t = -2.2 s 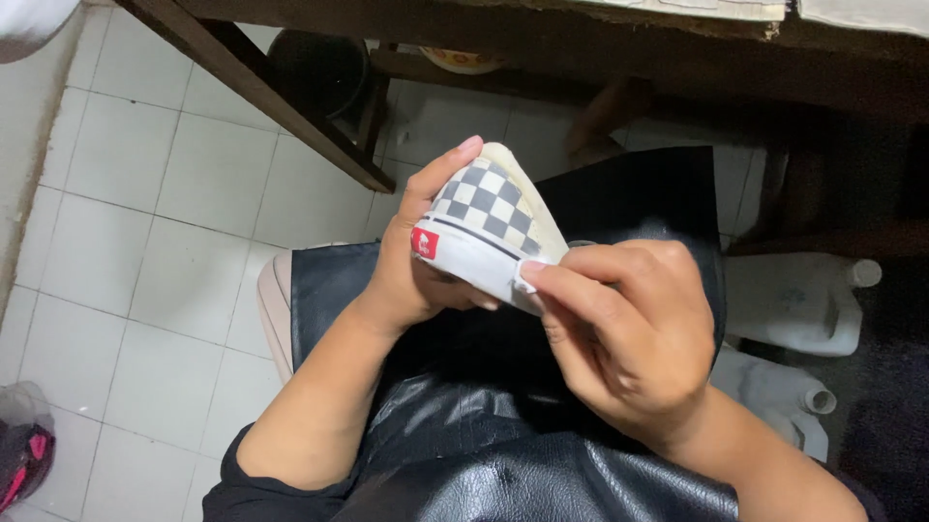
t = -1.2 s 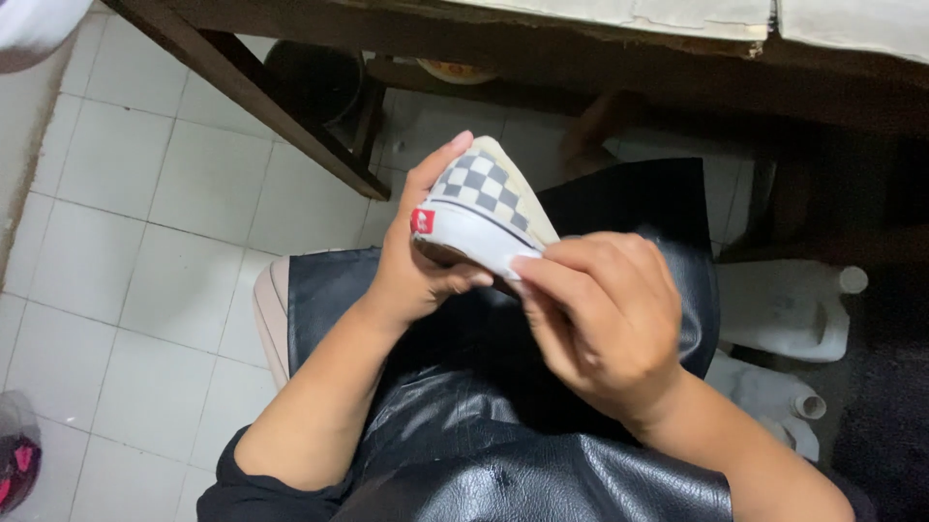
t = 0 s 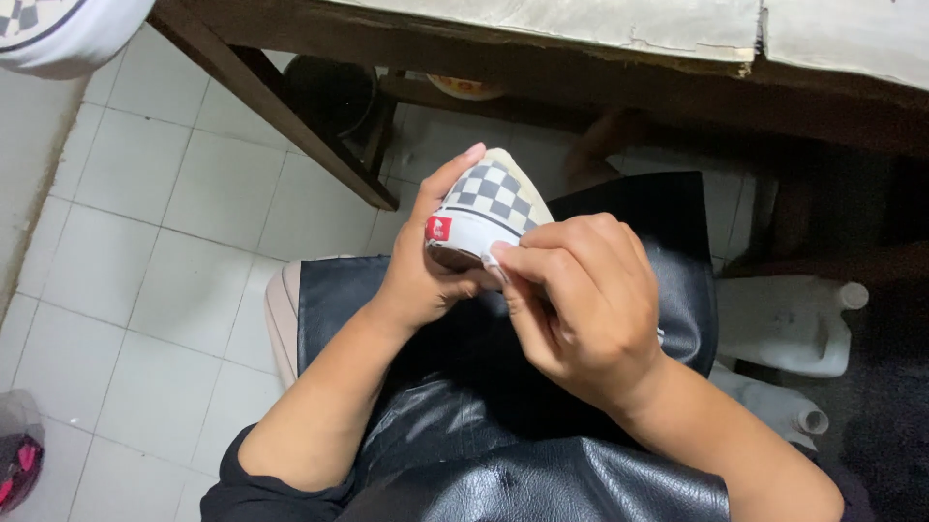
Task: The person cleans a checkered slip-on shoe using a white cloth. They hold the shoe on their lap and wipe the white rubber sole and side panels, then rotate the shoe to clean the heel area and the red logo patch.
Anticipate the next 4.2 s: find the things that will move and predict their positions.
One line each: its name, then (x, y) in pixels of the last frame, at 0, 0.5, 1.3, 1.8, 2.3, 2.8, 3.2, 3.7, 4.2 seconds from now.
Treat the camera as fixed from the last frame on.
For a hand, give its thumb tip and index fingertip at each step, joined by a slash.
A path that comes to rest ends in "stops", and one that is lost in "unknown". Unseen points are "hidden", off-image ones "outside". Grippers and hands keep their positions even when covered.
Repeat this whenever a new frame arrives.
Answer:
checkered slip-on shoe: (496, 222) (499, 226) (511, 229) (512, 234) (517, 239) (523, 244) (527, 246) (539, 232) (536, 231)
small white cloth: (492, 261) (487, 273) (568, 329) (567, 334) (585, 327) (642, 313) (660, 310) (587, 318) (600, 316)
left hand: (485, 287)/(473, 156) (506, 285)/(478, 163) (518, 280)/(450, 154) (519, 275)/(454, 163) (495, 263)/(455, 168) (500, 273)/(458, 167) (502, 269)/(464, 169) (569, 319)/(489, 167) (567, 311)/(485, 166)
right hand: (507, 261)/(508, 255) (498, 275)/(503, 266) (572, 336)/(577, 329) (569, 345)/(574, 334) (586, 336)/(595, 323) (663, 309)/(647, 304) (683, 304)/(661, 294) (604, 311)/(591, 307) (615, 302)/(603, 301)

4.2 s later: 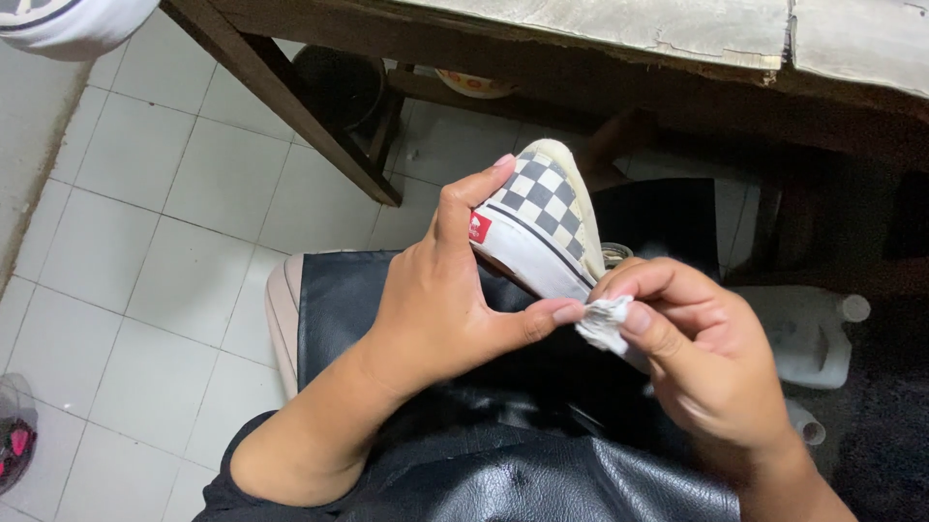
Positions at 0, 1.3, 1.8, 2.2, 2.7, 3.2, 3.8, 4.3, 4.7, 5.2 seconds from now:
checkered slip-on shoe: (546, 235) (546, 225) (552, 229) (556, 232) (557, 229) (558, 230) (591, 229) (592, 234) (577, 240) (555, 246)
small white cloth: (607, 323) (544, 280) (553, 286) (571, 292) (566, 291) (557, 302) (525, 276) (552, 289) (562, 287) (570, 287)
left hand: (574, 317)/(496, 167) (523, 287)/(494, 168) (532, 286)/(510, 169) (535, 288)/(516, 175) (534, 287)/(516, 173) (534, 284)/(516, 174) (574, 325)/(568, 195) (565, 334)/(578, 209) (555, 310)/(547, 199) (526, 303)/(518, 197)
right hand: (623, 309)/(610, 308) (563, 287)/(554, 272) (570, 289)/(563, 280) (593, 305)/(580, 293) (604, 308)/(574, 293) (589, 318)/(563, 303) (547, 280)/(542, 262) (564, 292)/(567, 277) (579, 289)/(578, 274) (585, 298)/(584, 287)

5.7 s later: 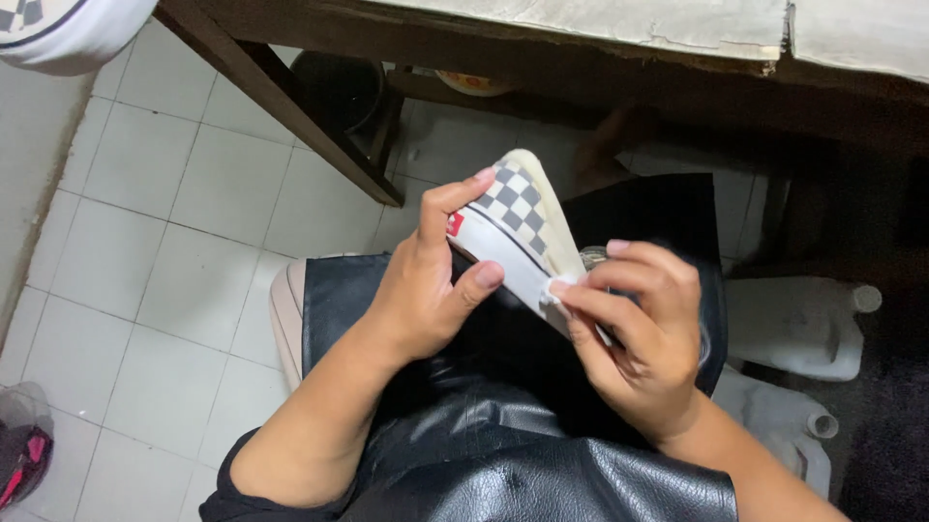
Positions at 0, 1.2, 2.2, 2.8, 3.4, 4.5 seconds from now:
checkered slip-on shoe: (525, 244) (516, 222) (516, 217) (518, 226) (521, 226) (526, 230)
small white cloth: (552, 291) (583, 306) (559, 284) (590, 302) (594, 299) (611, 325)
left hand: (497, 269)/(479, 180) (502, 227)/(451, 148) stops
right hand: (568, 302)/(565, 290) (598, 311)/(588, 302) (570, 282)/(569, 278) (595, 312)/(594, 299) (600, 310)/(600, 298) (618, 336)/(618, 322)

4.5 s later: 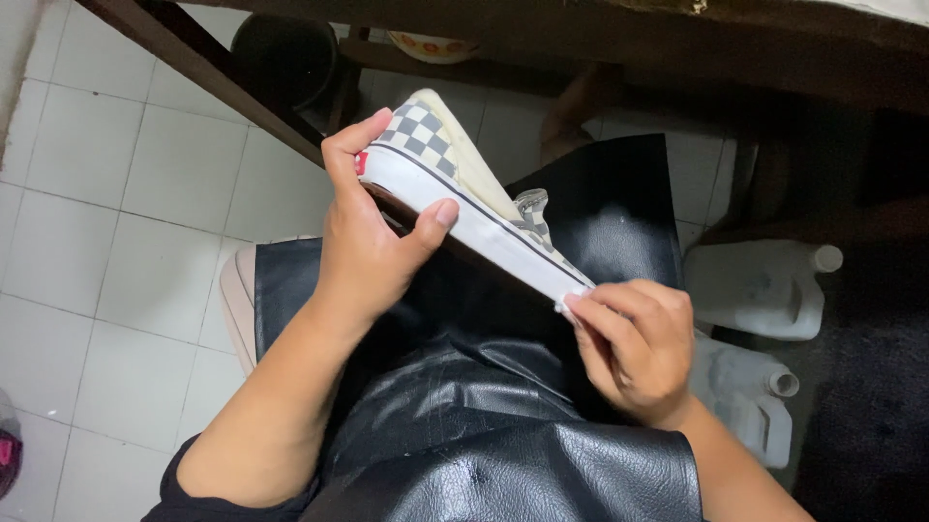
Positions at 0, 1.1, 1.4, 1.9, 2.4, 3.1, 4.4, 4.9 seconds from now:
small white cloth: (568, 302) (543, 268) (580, 298) (578, 298) (564, 298) (569, 302) (546, 305) (562, 292)
left hand: (447, 207)/(380, 121) (444, 202)/(379, 125) (439, 201)/(377, 127) (434, 198)/(373, 125) (422, 188)/(360, 124) (424, 181)/(361, 118) (444, 193)/(384, 119) (441, 198)/(378, 121)
right hand: (575, 312)/(574, 298) (544, 280)/(544, 267) (586, 308)/(581, 300) (584, 309)/(583, 299) (571, 305)/(566, 302) (574, 309)/(569, 307) (566, 316)/(547, 305) (579, 298)/(567, 289)

